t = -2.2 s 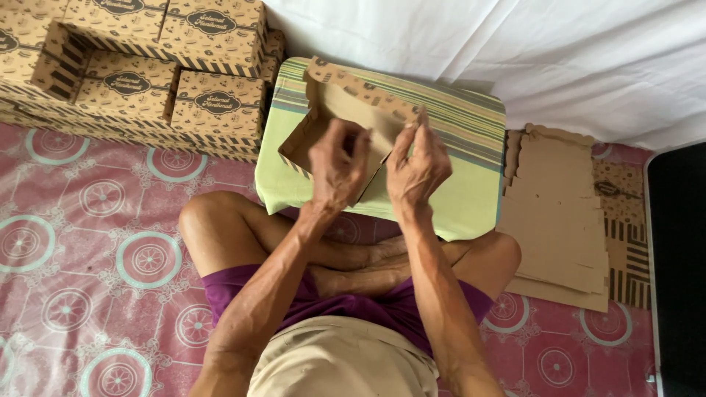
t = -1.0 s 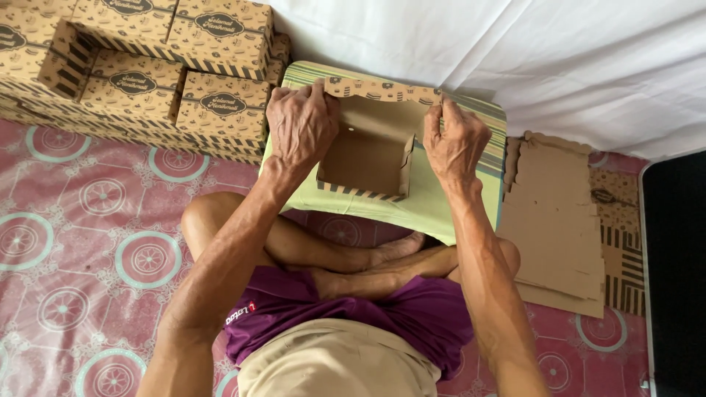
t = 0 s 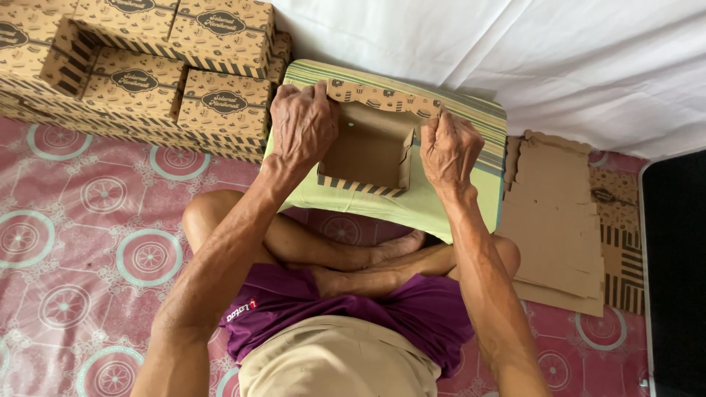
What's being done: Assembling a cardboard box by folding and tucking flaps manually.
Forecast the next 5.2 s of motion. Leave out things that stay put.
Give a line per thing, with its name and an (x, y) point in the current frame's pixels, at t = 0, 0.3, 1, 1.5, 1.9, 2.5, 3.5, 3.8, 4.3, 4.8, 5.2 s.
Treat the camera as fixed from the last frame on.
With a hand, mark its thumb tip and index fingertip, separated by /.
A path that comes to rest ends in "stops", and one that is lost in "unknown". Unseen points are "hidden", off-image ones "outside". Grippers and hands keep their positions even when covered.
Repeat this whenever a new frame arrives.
printed brown cardboard box: (370, 141) (369, 142) (367, 153) (367, 153) (365, 154) stops
left hand: (331, 100)/(323, 98) (329, 100)/(327, 84) (318, 141)/(337, 127) (313, 174)/(331, 146) (314, 186)/(330, 150) (376, 189)/(391, 171) (336, 140)/(313, 108) (341, 133)/(333, 105) (396, 131)/(394, 129) (359, 115)/(358, 125) (331, 137)/(325, 113)
right hand: (438, 113)/(435, 131) (442, 119)/(437, 106) (420, 170)/(413, 147) (412, 191)/(404, 166) (402, 200)/(399, 173) (392, 191)/(391, 171) (392, 136)/(397, 119) (385, 129)/(381, 121) (402, 123)/(395, 122) (407, 125)/(394, 125) (407, 125)/(398, 117)

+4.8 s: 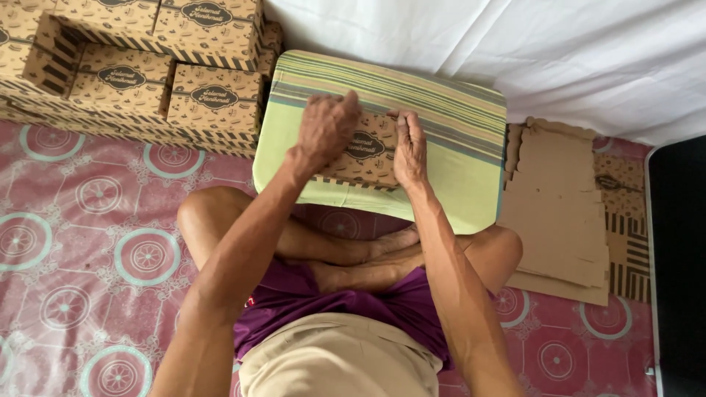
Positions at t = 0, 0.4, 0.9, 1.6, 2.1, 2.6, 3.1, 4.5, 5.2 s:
left hand: (352, 106)/(351, 117) (324, 130)/(317, 106) (319, 162)/(315, 147) (360, 148)/(360, 117) (336, 175)/(351, 152) (381, 182)/(392, 166) (307, 169)/(325, 155) (330, 165)/(333, 149) (338, 117)/(329, 91)
right hand: (402, 116)/(388, 115) (402, 115)/(393, 107) (401, 117)/(390, 109) (357, 176)/(360, 144) (393, 185)/(377, 168) (395, 184)/(385, 170) (395, 184)/(384, 171) (384, 138)/(404, 109) (391, 129)/(390, 106)

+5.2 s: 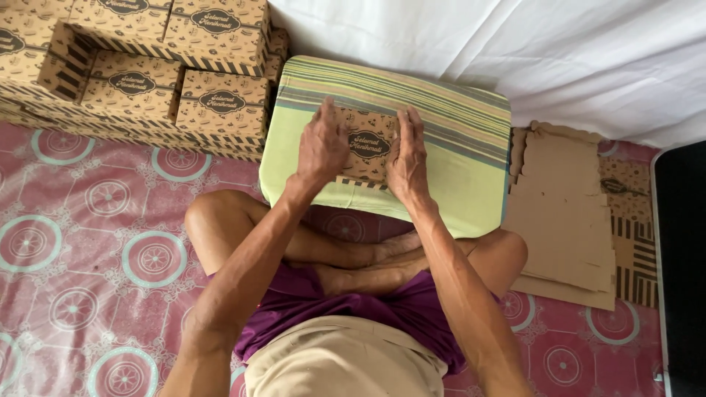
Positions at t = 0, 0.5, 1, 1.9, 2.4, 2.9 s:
left hand: (345, 121)/(336, 96) (397, 110)/(394, 120) (408, 119)/(409, 123) (333, 127)/(331, 100) (319, 179)/(315, 156) (322, 198)/(314, 170)
right hand: (397, 134)/(397, 110) (400, 131)/(402, 107) (406, 138)/(420, 104) (376, 139)/(393, 109) (377, 135)/(396, 104) (364, 179)/(390, 114)

